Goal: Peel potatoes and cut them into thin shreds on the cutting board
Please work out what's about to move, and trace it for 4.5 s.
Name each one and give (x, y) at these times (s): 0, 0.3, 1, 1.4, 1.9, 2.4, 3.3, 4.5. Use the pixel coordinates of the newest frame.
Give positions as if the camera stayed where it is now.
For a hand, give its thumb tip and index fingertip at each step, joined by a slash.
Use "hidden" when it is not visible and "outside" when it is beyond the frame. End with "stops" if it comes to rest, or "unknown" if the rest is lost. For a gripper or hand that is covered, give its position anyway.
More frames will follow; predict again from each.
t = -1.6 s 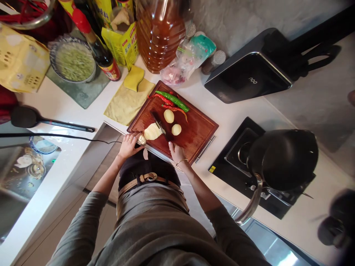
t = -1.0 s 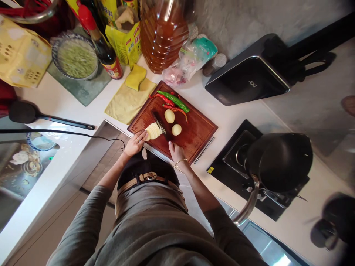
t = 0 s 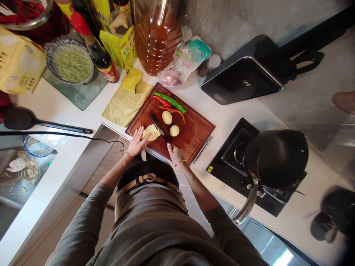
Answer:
pile of potato shreds: hidden hidden hidden hidden hidden hidden (159, 139) (162, 131)
left hand: (148, 142)/(152, 134) (152, 142)/(155, 133) (151, 142)/(155, 133) (151, 142)/(156, 133) (151, 142)/(156, 134) (151, 142)/(156, 134) (151, 142)/(155, 134) (162, 131)/(163, 131)

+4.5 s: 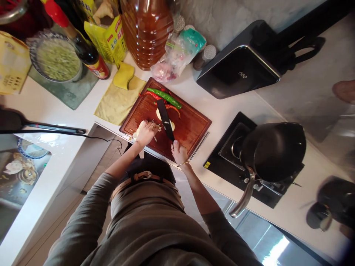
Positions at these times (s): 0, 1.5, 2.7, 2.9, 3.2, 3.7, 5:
black kitchen knife: hidden (154, 130) (151, 125) stops
left hand: (157, 129)/(158, 128) (146, 139)/(147, 129) stops

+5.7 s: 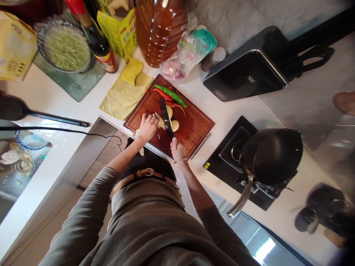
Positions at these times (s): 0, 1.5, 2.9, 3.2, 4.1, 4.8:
black kitchen knife: (166, 118) (159, 121) (154, 122) (154, 124) (155, 120) (152, 123)
left hand: (158, 124)/(160, 121) (151, 128)/(153, 127) (149, 135)/(151, 129) stops
right hand: (175, 138)/(169, 146) (169, 139)/(164, 147) (165, 137)/(164, 144) (162, 139)/(164, 144) (166, 135)/(164, 144) (161, 136)/(162, 142)

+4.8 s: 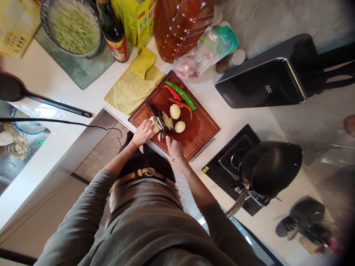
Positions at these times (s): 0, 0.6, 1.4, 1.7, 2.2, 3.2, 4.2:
black kitchen knife: (158, 121) (163, 125) (164, 132) (164, 130) (164, 129) (164, 127) (178, 118)
left hand: (153, 133)/(155, 127) (156, 133)/(154, 125) (170, 123)/(163, 120) (175, 99)/(173, 98) (161, 136)/(161, 137) (148, 128)/(145, 125) (163, 118)/(166, 119)
right hand: (166, 136)/(165, 141) (171, 136)/(169, 142) (171, 144)/(174, 144) (174, 145)/(172, 148) unknown

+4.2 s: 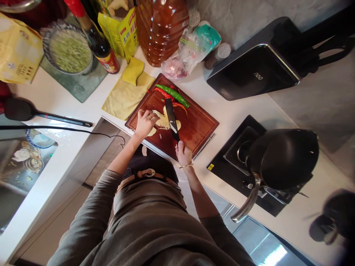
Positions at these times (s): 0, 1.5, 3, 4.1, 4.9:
black kitchen knife: (171, 118) (168, 118) (155, 128) stops
left hand: (157, 119)/(161, 120) (145, 119)/(148, 112) (148, 125)/(145, 125) stops
right hand: (180, 141)/(174, 149) (177, 142)/(171, 149) (164, 143)/(164, 148) stops

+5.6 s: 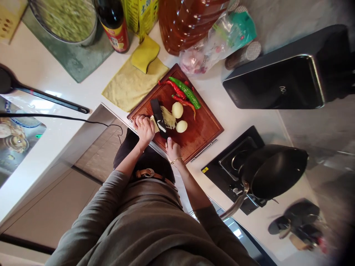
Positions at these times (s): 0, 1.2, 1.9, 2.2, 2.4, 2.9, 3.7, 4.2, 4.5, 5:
right hand: (168, 138)/(163, 147) (167, 140)/(163, 146) (169, 138)/(164, 144) (168, 141)/(163, 147) (166, 141)/(162, 147) (163, 136)/(161, 141) (164, 141)/(162, 146) (166, 142)/(161, 147) (163, 144)/(161, 148) (167, 138)/(161, 144)

